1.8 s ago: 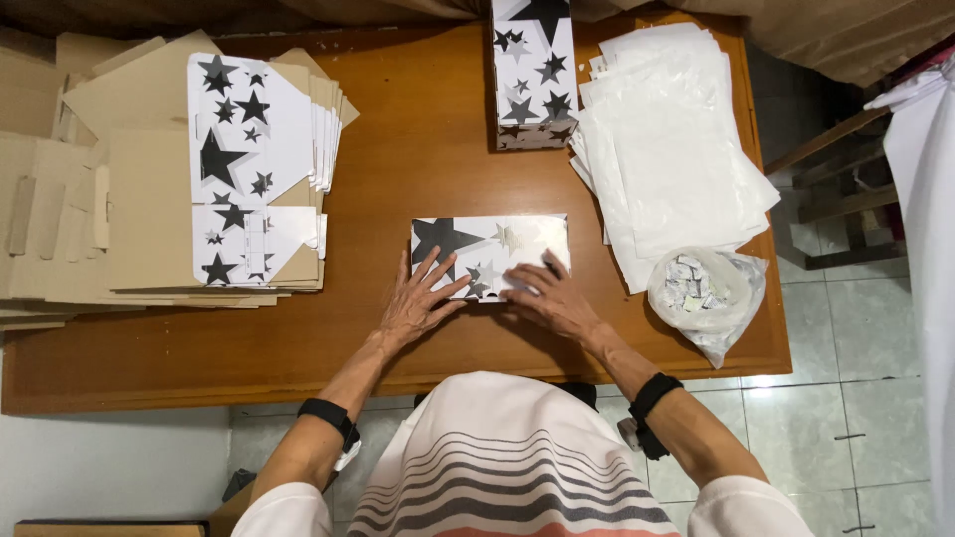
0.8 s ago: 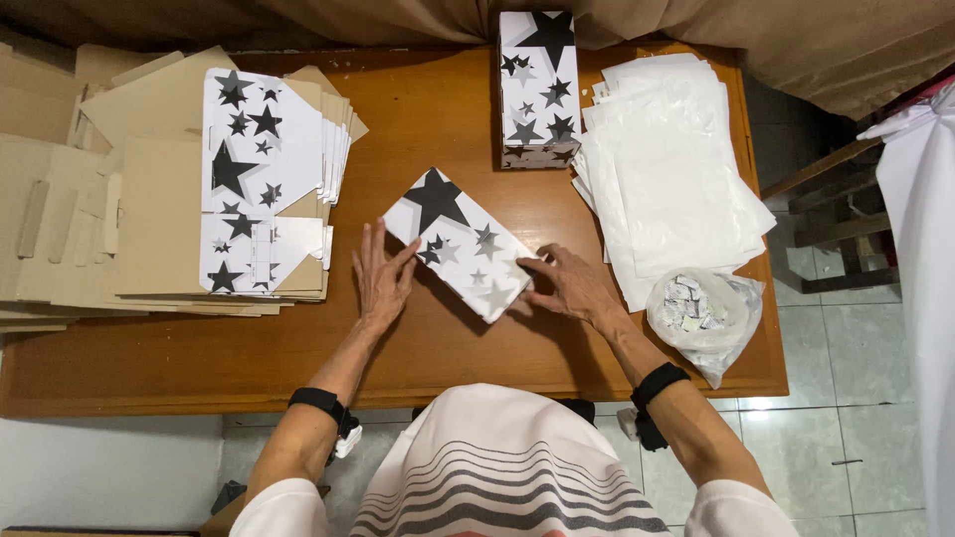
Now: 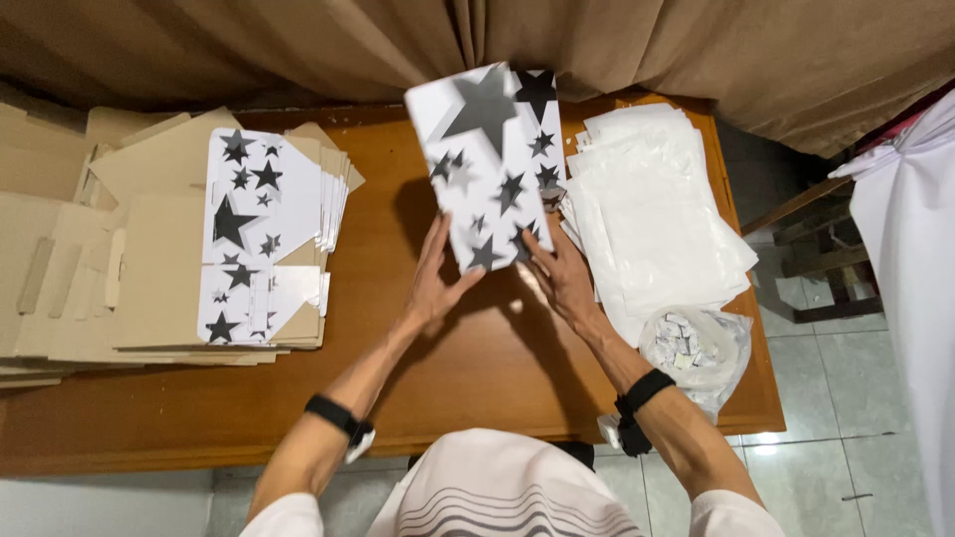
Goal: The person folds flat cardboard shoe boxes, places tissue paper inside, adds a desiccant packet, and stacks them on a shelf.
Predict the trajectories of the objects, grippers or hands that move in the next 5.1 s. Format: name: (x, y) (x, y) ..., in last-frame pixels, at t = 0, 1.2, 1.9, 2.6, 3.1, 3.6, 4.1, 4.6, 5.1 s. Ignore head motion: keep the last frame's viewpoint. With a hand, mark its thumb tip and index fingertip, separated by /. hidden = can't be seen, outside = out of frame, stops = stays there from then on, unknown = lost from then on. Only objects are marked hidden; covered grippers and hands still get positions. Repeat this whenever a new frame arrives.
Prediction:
star-patterned shoe box: (480, 164) (514, 115) (534, 140) stops
star-patterned shoe box: (228, 239) (228, 239) (252, 259) (470, 344) (489, 340) (487, 336) (489, 349) (487, 347) (475, 380)
left hand: (480, 273)/(447, 214) (428, 228)/(401, 191) (342, 334)/(321, 299) (414, 420)/(442, 389) (470, 405)/(456, 355) (469, 402)/(452, 348) (468, 405)/(428, 357) (417, 365)/(400, 347) (413, 372)/(377, 343)
right hand: (527, 265)/(516, 234) (533, 196)/(562, 157) (481, 250)/(481, 214) (496, 369)/(491, 330) (516, 383)/(520, 337) (524, 413)/(539, 340) (544, 396)/(530, 371) (515, 360)/(498, 350) (486, 336)/(478, 321)

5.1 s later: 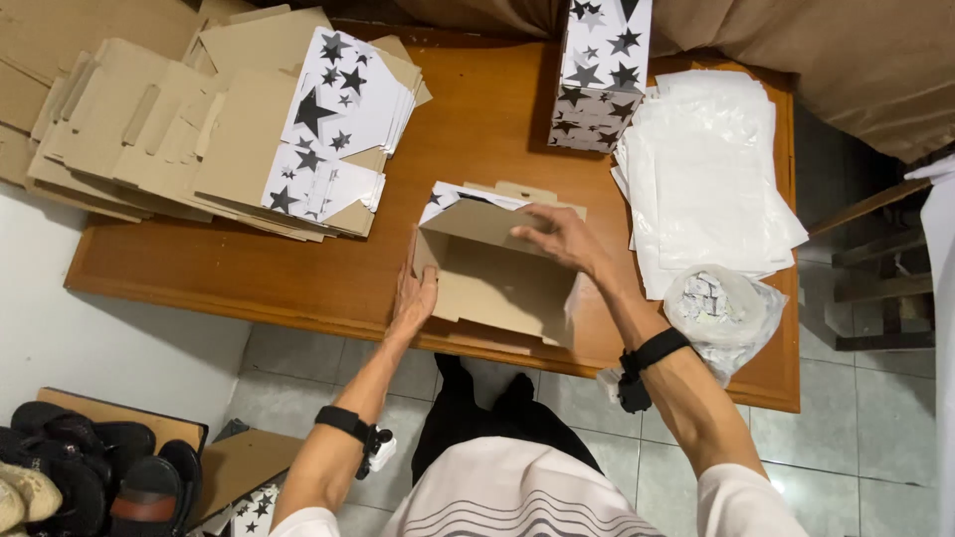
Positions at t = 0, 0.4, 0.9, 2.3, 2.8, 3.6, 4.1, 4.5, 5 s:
star-patterned shoe box: (500, 265) (517, 263) (519, 250) (509, 256) (507, 255) (511, 258) (511, 258) (509, 261) (516, 251)
left hand: (440, 265)/(411, 237) (441, 256)/(435, 246) (436, 246)/(434, 254) (457, 261)/(446, 222) (472, 259)/(442, 219) (450, 233)/(432, 212) (480, 256)/(432, 213) (437, 225)/(426, 231) (412, 229)/(430, 237)
right hand: (515, 236)/(510, 225) (560, 203)/(575, 171) (551, 296)/(552, 269) (565, 285)/(559, 266) (553, 286)/(554, 267) (575, 235)/(568, 225) (551, 254)/(570, 232) (596, 231)/(610, 231) (635, 222)/(597, 237)

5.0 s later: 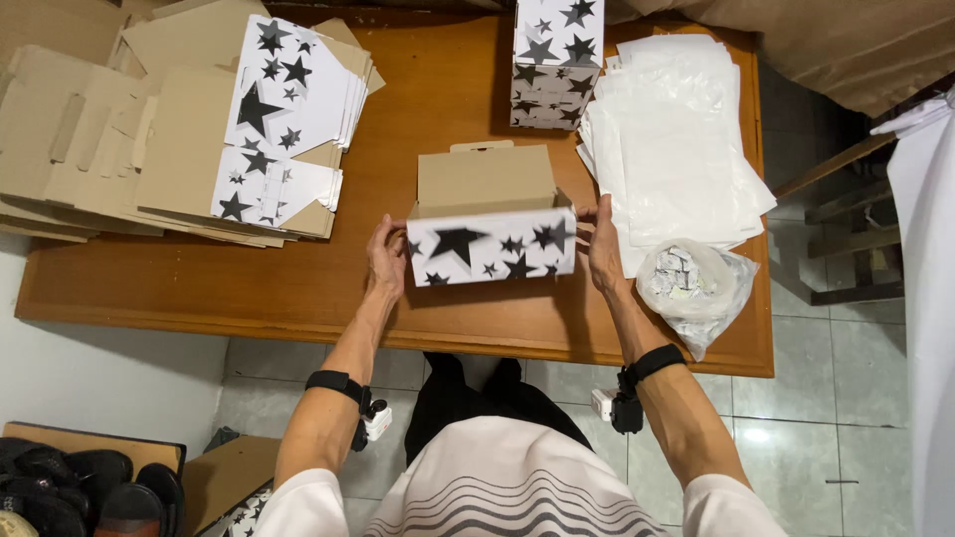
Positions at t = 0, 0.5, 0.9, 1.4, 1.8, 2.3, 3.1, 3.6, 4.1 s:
white tissue paper sheet: (677, 145) (677, 145) (677, 145) (681, 131) (686, 123) (557, 160) (492, 182) stops
left hand: (382, 219)/(402, 226) (417, 241)/(411, 234) (404, 237)/(399, 219) (443, 244)/(404, 205) (446, 251)/(407, 208) (447, 269)/(406, 221) (460, 219)/(459, 198) (460, 221)/(462, 197) (458, 228)/(461, 200)
right hand: (609, 200)/(573, 217) (565, 237)/(573, 233) (571, 236)/(574, 233) (626, 222)/(645, 199) (641, 206)/(645, 198) (513, 234)/(507, 216) (520, 226)/(517, 204) (493, 273)/(496, 265) (479, 278)/(469, 247)

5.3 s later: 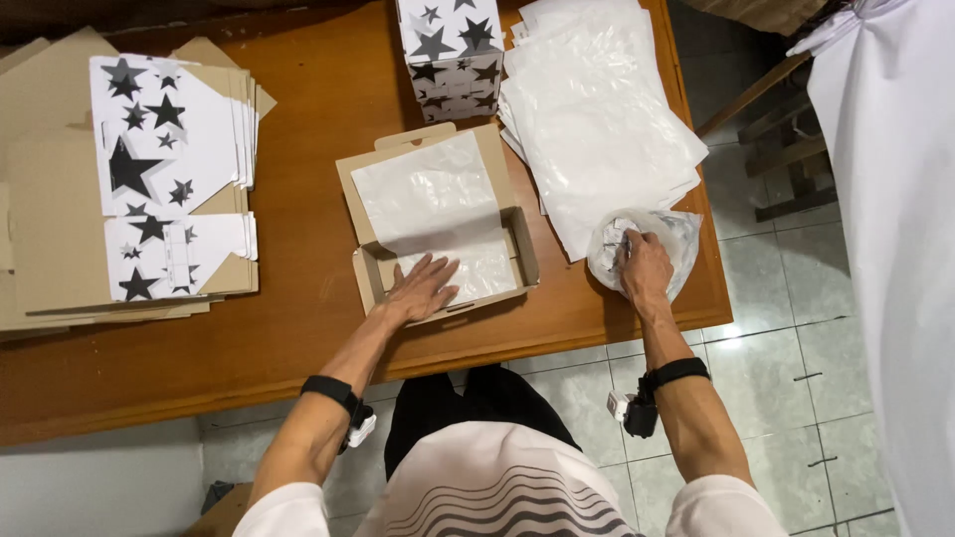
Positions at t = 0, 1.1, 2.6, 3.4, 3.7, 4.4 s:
white tissue paper sheet: (437, 219) (434, 237) (450, 274) (444, 281) stops
left hand: (456, 290)/(457, 262) (422, 259)/(421, 242) (395, 283)/(393, 251) (384, 288)/(370, 271) (386, 306)/(382, 295) (392, 323)/(382, 297)
right hand: (620, 250)/(628, 232) (501, 243)/(499, 230) (495, 269)/(504, 260) (521, 264)/(520, 248) (541, 284)/(521, 272) (532, 286)/(538, 273)

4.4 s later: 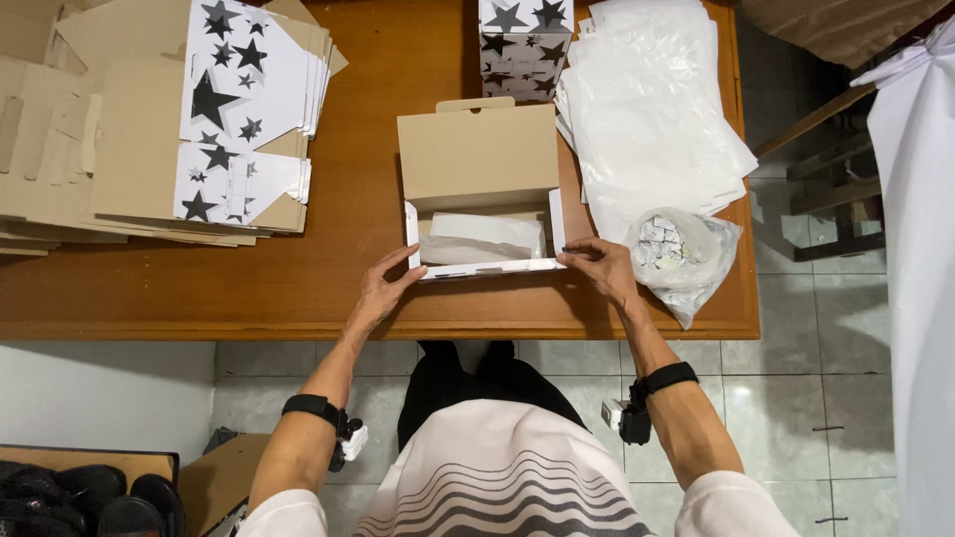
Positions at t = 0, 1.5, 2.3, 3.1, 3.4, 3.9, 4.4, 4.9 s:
star-patterned shoe box: (482, 216) (485, 236) (484, 232) (485, 230) (484, 232) (470, 226) (453, 240) (451, 241)
left hand: (424, 272)/(418, 249) (428, 280)/(433, 246) (459, 282)/(462, 252) (458, 284)/(465, 257) (457, 283)/(464, 259) (426, 258)/(442, 236) (414, 254)/(417, 223) (424, 287)/(428, 263)
right hand: (564, 258)/(570, 248) (524, 264)/(528, 236) (518, 276)/(508, 254) (496, 278)/(494, 265) (488, 275)/(494, 262) (522, 253)/(539, 211) (504, 310)/(500, 268) (497, 313)/(485, 277)

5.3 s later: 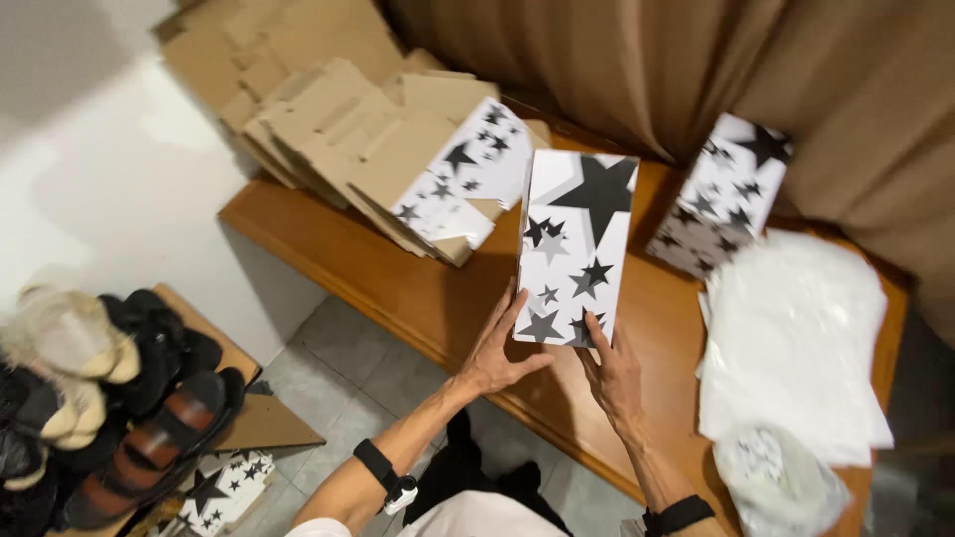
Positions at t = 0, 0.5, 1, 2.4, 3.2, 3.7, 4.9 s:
star-patterned shoe box: (734, 176) (734, 176) (734, 176) (734, 176) (734, 176) (734, 176) (793, 169)
star-patterned shoe box: (576, 248) (382, 146) outside hidden hidden hidden hidden
left hand: (547, 358)/(524, 286) (380, 322)/(339, 295) (117, 282)/outside unknown
right hand: (575, 350)/(586, 313) (438, 296)/(446, 264) (198, 222)/(219, 154) unknown

